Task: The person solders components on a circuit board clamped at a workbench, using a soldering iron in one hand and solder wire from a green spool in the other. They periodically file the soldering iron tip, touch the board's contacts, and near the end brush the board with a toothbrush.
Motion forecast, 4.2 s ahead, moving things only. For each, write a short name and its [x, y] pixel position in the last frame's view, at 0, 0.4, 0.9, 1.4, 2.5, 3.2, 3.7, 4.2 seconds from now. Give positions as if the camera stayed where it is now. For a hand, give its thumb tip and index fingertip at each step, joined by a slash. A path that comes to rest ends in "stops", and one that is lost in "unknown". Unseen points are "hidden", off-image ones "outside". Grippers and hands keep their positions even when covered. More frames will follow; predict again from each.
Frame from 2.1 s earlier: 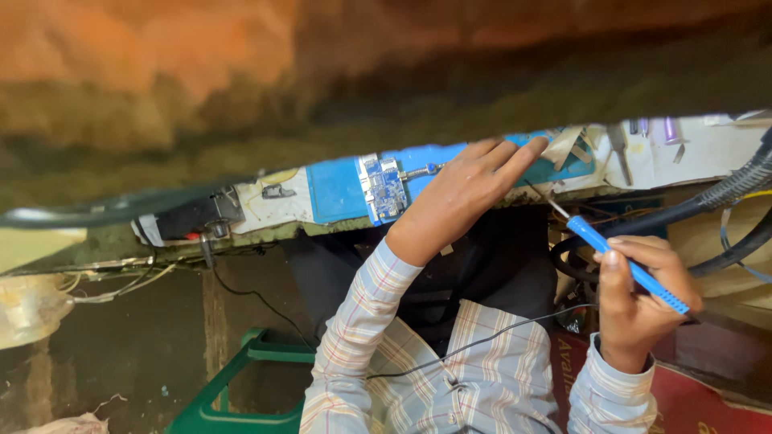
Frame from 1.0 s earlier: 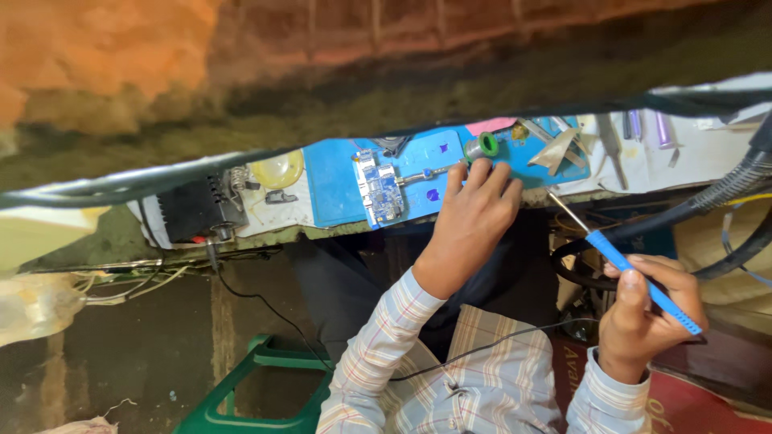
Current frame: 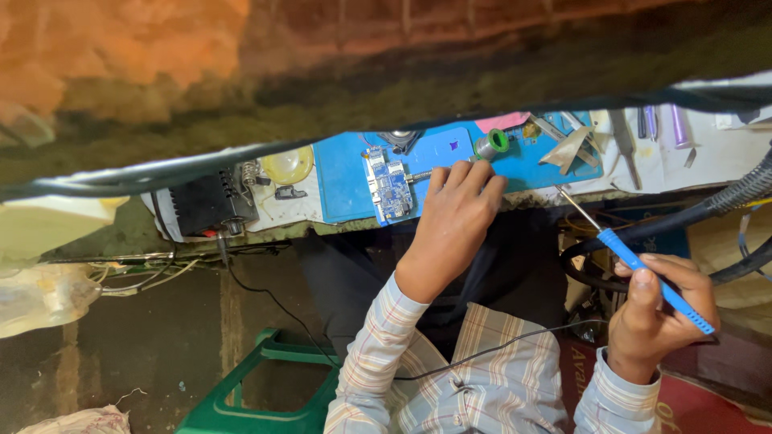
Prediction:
blue-handled soldering iron: [635, 263] [635, 264] [634, 266] [644, 262] [406, 233] [402, 232] stops
left hand: [490, 201]/[497, 188] [498, 217]/[499, 212] [497, 215]/[497, 209] [472, 232]/[470, 232] [348, 227]/[337, 216] stops
right hand: [646, 268]/[648, 266] [647, 269]/[647, 269] [647, 273]/[646, 267] [653, 275]/[655, 274] [400, 235]/[408, 220] stops

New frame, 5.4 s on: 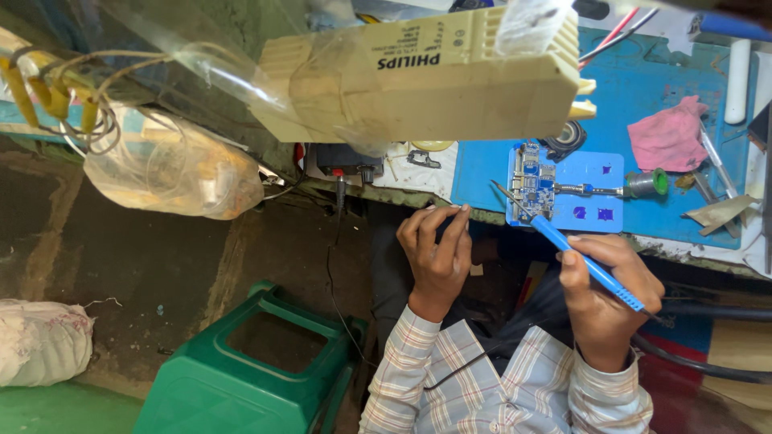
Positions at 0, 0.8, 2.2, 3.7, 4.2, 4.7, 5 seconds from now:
blue-handled soldering iron: [568, 248] [644, 251] [629, 279] stops
right hand: [568, 247]/[575, 244] [700, 267]/[658, 268] [638, 288]/[640, 280] [633, 279]/[638, 276] stops

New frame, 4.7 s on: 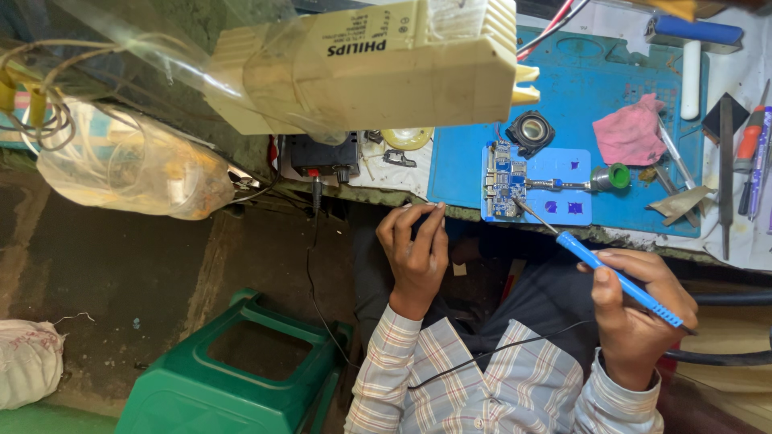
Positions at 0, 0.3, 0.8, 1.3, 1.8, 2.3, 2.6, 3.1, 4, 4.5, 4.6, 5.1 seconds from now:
blue-handled soldering iron: [596, 263] [598, 263] [599, 264] [591, 262] [594, 264] [591, 260] [598, 261] [592, 262] [609, 258] [640, 251] [641, 254] [642, 257]
right hand: [600, 263]/[605, 259] [603, 265]/[608, 259] [605, 266]/[609, 261] [597, 262]/[601, 259] [599, 265]/[603, 259] [596, 261]/[600, 257] [607, 261]/[607, 257] [595, 261]/[599, 259] [628, 264]/[622, 259] [689, 254]/[659, 262] stops

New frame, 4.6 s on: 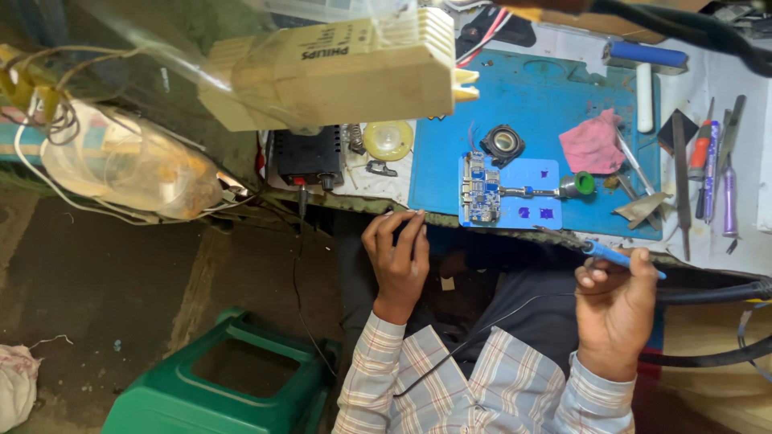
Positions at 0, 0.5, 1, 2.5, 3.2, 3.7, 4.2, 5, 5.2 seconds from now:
blue-handled soldering iron: [608, 253] [609, 256] [616, 258] [579, 270] [575, 267] [575, 271] [575, 270] [572, 271] [569, 270]
left hand: [421, 226]/[422, 213] [423, 226]/[423, 212] [423, 226]/[423, 212] [469, 229]/[456, 207] [468, 229]/[458, 213] stops
right hand: [648, 255]/[622, 262] [648, 256]/[623, 263] [652, 264]/[627, 267] [575, 272]/[586, 260] [570, 266]/[577, 256] [565, 269]/[574, 258] [567, 268]/[576, 255] [563, 269]/[573, 258] [560, 268]/[571, 258]

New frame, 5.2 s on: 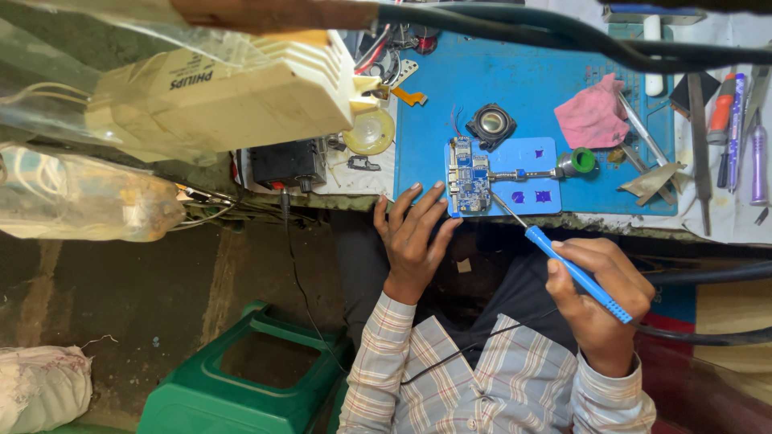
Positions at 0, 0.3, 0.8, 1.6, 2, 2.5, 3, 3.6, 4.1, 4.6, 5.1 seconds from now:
blue-handled soldering iron: [560, 259] [558, 260] [556, 262] [553, 262] [546, 269] [544, 276] [539, 271] stops
right hand: [550, 257]/[562, 246] [548, 260]/[558, 247] [547, 262]/[555, 248] [542, 266]/[548, 246] [534, 274]/[542, 251] [535, 277]/[545, 260] [532, 273]/[543, 256] [527, 278]/[536, 259] stops

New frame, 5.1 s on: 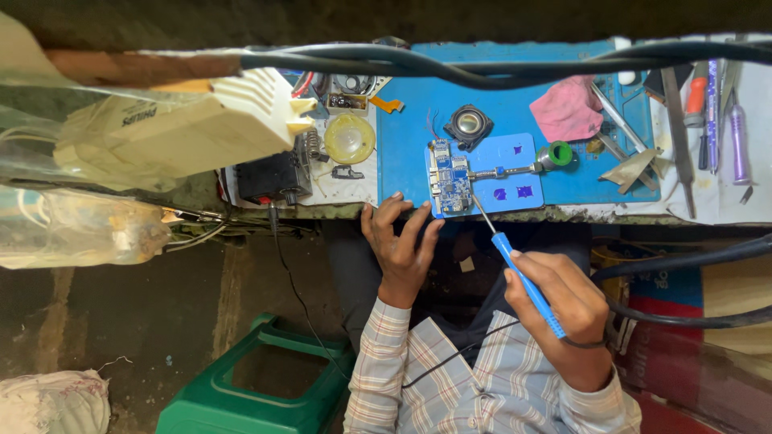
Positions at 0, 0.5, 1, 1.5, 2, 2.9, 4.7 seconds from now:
blue-handled soldering iron: [516, 266] [517, 266] [529, 266] [582, 252] [551, 249] [547, 251] hidden
left hand: [441, 220]/[428, 205] [440, 220]/[428, 206] [437, 221]/[426, 212] [442, 225]/[435, 214] [435, 218]/[434, 212] [437, 218]/[432, 214] [80, 119]/[45, 85]
right hand: [509, 276]/[516, 252] [510, 274]/[518, 252] [522, 275]/[533, 253] [571, 249]/[577, 241] [542, 244]/[551, 235] [535, 247]/[547, 237] unknown

